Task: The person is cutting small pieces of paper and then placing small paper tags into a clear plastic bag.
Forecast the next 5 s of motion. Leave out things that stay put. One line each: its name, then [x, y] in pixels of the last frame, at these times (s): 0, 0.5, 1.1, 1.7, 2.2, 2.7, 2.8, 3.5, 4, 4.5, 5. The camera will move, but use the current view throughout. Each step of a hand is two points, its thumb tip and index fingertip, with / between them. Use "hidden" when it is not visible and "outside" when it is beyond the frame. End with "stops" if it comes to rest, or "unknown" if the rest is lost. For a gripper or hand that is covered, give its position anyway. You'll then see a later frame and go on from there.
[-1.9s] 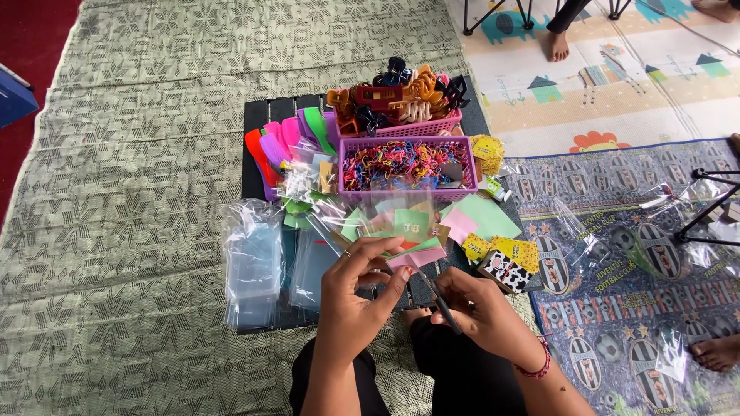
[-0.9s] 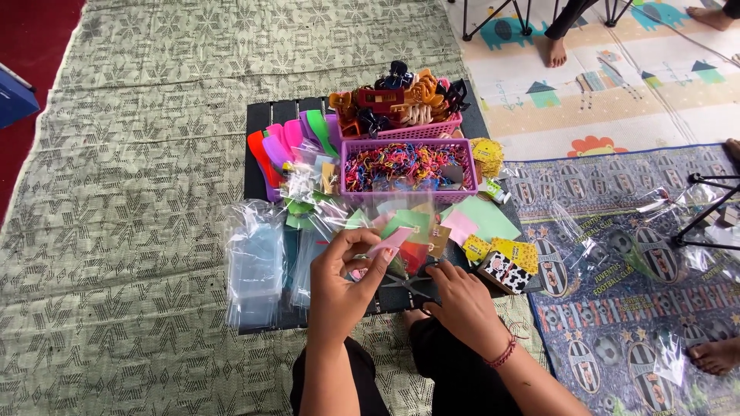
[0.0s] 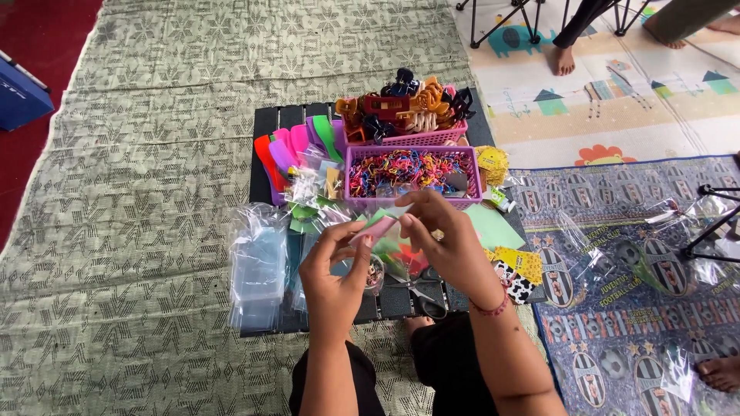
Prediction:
pink paper card: [376, 231] [377, 233] hidden hidden [392, 242] [405, 237] [407, 238] [363, 229] [332, 234] [336, 236] [345, 233]
green paper card: [382, 217] [377, 223] [404, 258] [403, 243] [424, 231] [475, 234] [471, 237] hidden hidden hidden hidden
pink paper piece: hidden hidden hidden hidden [408, 258] [421, 246] [423, 246] [471, 240] [476, 247] stops
left hand: [366, 239]/[364, 224] [369, 238]/[369, 224] [398, 263]/[400, 253] [398, 250]/[400, 250] [394, 252]/[398, 253] [402, 242]/[394, 247] [407, 242]/[397, 247] [357, 233]/[358, 229] [325, 237]/[323, 225] [331, 242]/[331, 231] [342, 239]/[340, 233]
right hand: [403, 216]/[395, 200] [393, 238]/[390, 224] [419, 260]/[416, 250] [419, 237]/[420, 235] [443, 216]/[435, 219] [488, 223]/[484, 218] [482, 210]/[480, 200] [479, 223]/[476, 216] [340, 292]/[371, 290] [347, 301]/[365, 283] [355, 294]/[364, 288]

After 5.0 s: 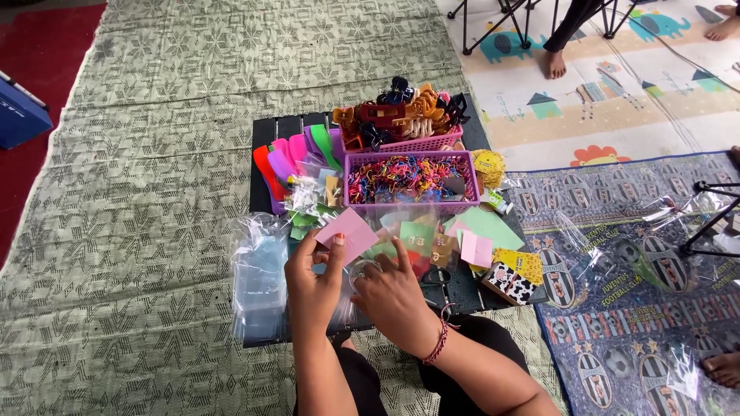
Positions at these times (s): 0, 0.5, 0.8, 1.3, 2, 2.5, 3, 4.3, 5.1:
pink paper card: [347, 236] [366, 228] [365, 228] [365, 228] [382, 230] [393, 229] [392, 232] [395, 225] [332, 222]
tiny pink hair clip: hidden hidden hidden hidden hidden [401, 242] [401, 247] [397, 231] [329, 226]
left hand: [344, 242]/[342, 237] [363, 235]/[363, 232] [362, 233]/[362, 232] [361, 232]/[361, 235] [374, 237]/[371, 231] [409, 253]/[402, 247] [408, 257]/[397, 249] [394, 251]/[393, 238] [321, 239]/[322, 226]
right hand: [358, 297]/[367, 291] [360, 298]/[368, 292] [352, 300]/[371, 294] [352, 297]/[375, 298] [417, 245]/[405, 261] [402, 261]/[410, 253] [402, 262]/[404, 245] [399, 242]/[404, 224] [334, 306]/[368, 297]

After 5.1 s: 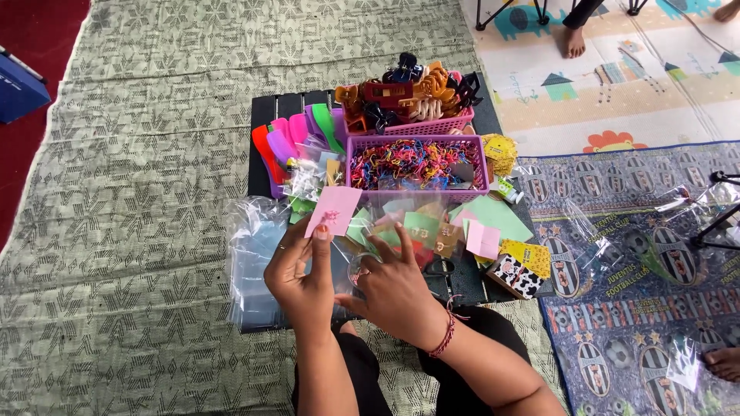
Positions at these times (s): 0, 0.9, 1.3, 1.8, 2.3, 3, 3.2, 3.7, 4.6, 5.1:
pink paper card: [333, 211] [327, 210] [327, 209] [327, 209] [355, 206] [365, 205] [333, 202] [310, 206] [299, 208] [377, 210]
tiny pink hair clip: [330, 216] [324, 215] [324, 214] [324, 214] [351, 211] [362, 210] [330, 208] [309, 212] [298, 214] [374, 220]
tiny pink hair clip: hidden hidden hidden hidden hidden hidden [342, 274] [335, 290] [371, 245] [390, 221]
left hand: [321, 229]/[323, 216] [315, 229]/[318, 216] [319, 233]/[316, 217] [319, 232]/[315, 217] [341, 224]/[342, 210] [349, 232]/[357, 226] [323, 221]/[330, 221] [305, 232]/[313, 215] [296, 234]/[306, 224] [360, 229]/[369, 222]
right hand: [334, 298]/[371, 288] [346, 290]/[375, 294] [348, 296]/[368, 289] [350, 294]/[376, 292] [373, 279]/[384, 282] [360, 277]/[360, 268] [344, 284]/[341, 277] [342, 297]/[337, 287] [351, 293]/[342, 273] [395, 221]/[394, 216]

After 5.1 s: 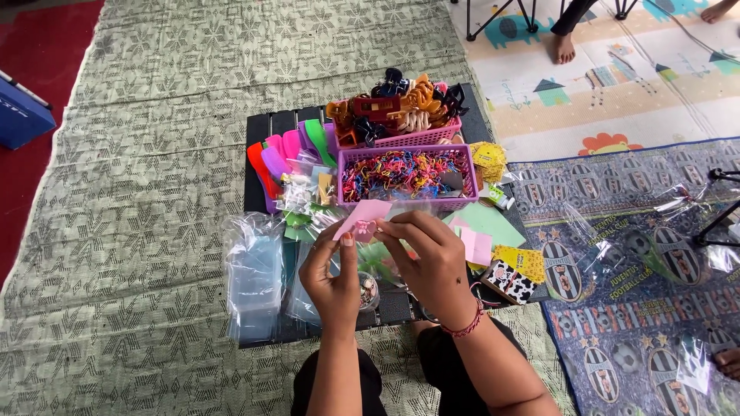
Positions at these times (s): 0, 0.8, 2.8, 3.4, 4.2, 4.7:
pink paper card: [363, 218] [368, 219] [440, 192] [436, 192] [435, 195] [422, 204]
tiny pink hair clip: [361, 228] [368, 225] [439, 199] [436, 199] [434, 202] [425, 212]
tiny pink hair clip: [373, 228] [376, 223] [437, 190] [434, 190] [432, 194] [422, 204]
clear plastic bag: hidden hidden hidden [259, 263] [262, 262] [284, 275]
left hand: [347, 237]/[357, 230] [356, 238]/[363, 226] [350, 413]/[351, 413] [322, 274]/[292, 261] [287, 275]/[276, 258] [278, 262]/[261, 255]
right hand: [379, 227]/[377, 223] [374, 232]/[378, 217] [460, 189]/[462, 183] [457, 183]/[455, 181] [455, 185]/[453, 181] [441, 195]/[437, 192]

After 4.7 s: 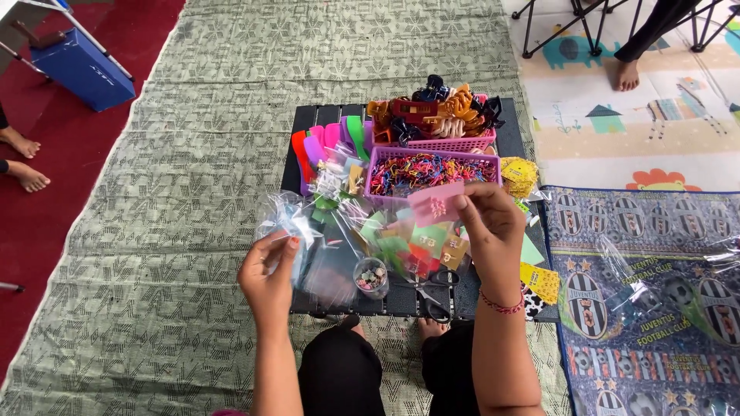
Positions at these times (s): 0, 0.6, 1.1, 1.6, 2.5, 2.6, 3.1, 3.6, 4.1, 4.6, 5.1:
pink paper card: [437, 203] [435, 210] [407, 231] [386, 232] [395, 210] [390, 214] [381, 217] [381, 217] [400, 215] stops
tiny pink hair clip: [438, 211] [439, 216] [405, 236] [387, 238] [393, 216] [386, 219] [379, 222] [380, 222] [400, 221] stops
tiny pink hair clip: [437, 203] [435, 209] [410, 230] [386, 230] [396, 208] [390, 211] [381, 214] [382, 215] [402, 213] stops
clear plastic bag: [303, 254] [411, 198] [410, 248] [348, 216] [369, 212] [368, 214] [372, 216] [374, 214] [381, 218] stops
left hand: [298, 240]/[285, 231] [400, 218]/[382, 198] [401, 264]/[398, 243] [307, 217]/[309, 223] [331, 225]/[333, 218] [330, 224]/[332, 216] [331, 227]/[335, 214] [339, 226]/[341, 220] [353, 227]/[364, 223] [361, 227]/[378, 223] [365, 229]/[381, 222]
right hand: [455, 197]/[453, 194] [451, 203]/[448, 203] [424, 218]/[424, 212] [401, 228]/[408, 233] [410, 212]/[413, 219] [405, 214]/[408, 221] [394, 218]/[400, 227] [393, 219]/[398, 228] [414, 210]/[421, 217] stops

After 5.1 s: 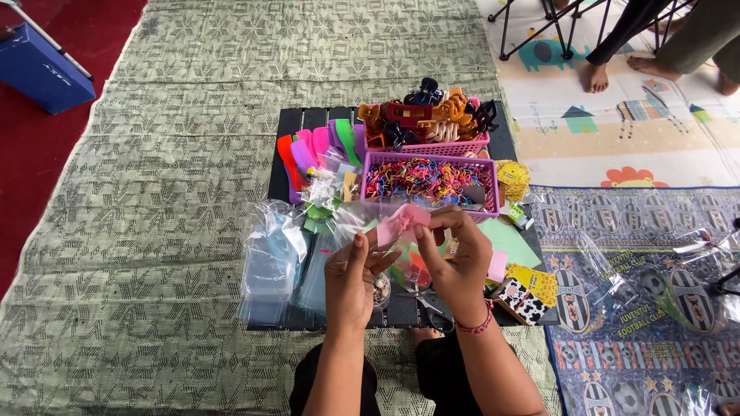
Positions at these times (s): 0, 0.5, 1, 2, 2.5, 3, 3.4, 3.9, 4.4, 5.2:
pink paper card: [402, 223] [402, 223] [386, 233] [379, 254] [441, 235] [450, 236] [452, 237] [447, 231] [441, 229] [413, 238]
tiny pink hair clip: [400, 225] [402, 229] [388, 237] hidden hidden hidden hidden [445, 235] [438, 233] [413, 243]
tiny pink hair clip: [404, 218] [403, 219] [388, 229] hidden hidden hidden hidden [447, 230] [440, 228] [414, 237]
clear plastic bag: [382, 226] [386, 225] [392, 230] [394, 249] [445, 232] [450, 229] [453, 231] [449, 224] [443, 222] [414, 230]
left hand: [360, 237]/[375, 230] [362, 241]/[365, 223] [401, 248]/[403, 259] [387, 262]/[378, 233] [375, 251]/[361, 222] [379, 248]/[366, 221] stops
right hand: [416, 222]/[421, 225] [415, 226]/[420, 226] [404, 222]/[407, 229] [404, 249]/[394, 248] [473, 239]/[502, 197] [472, 229]/[475, 202] [474, 232]/[481, 205] [474, 227]/[476, 203] [466, 225]/[463, 206] [433, 230]/[426, 211]

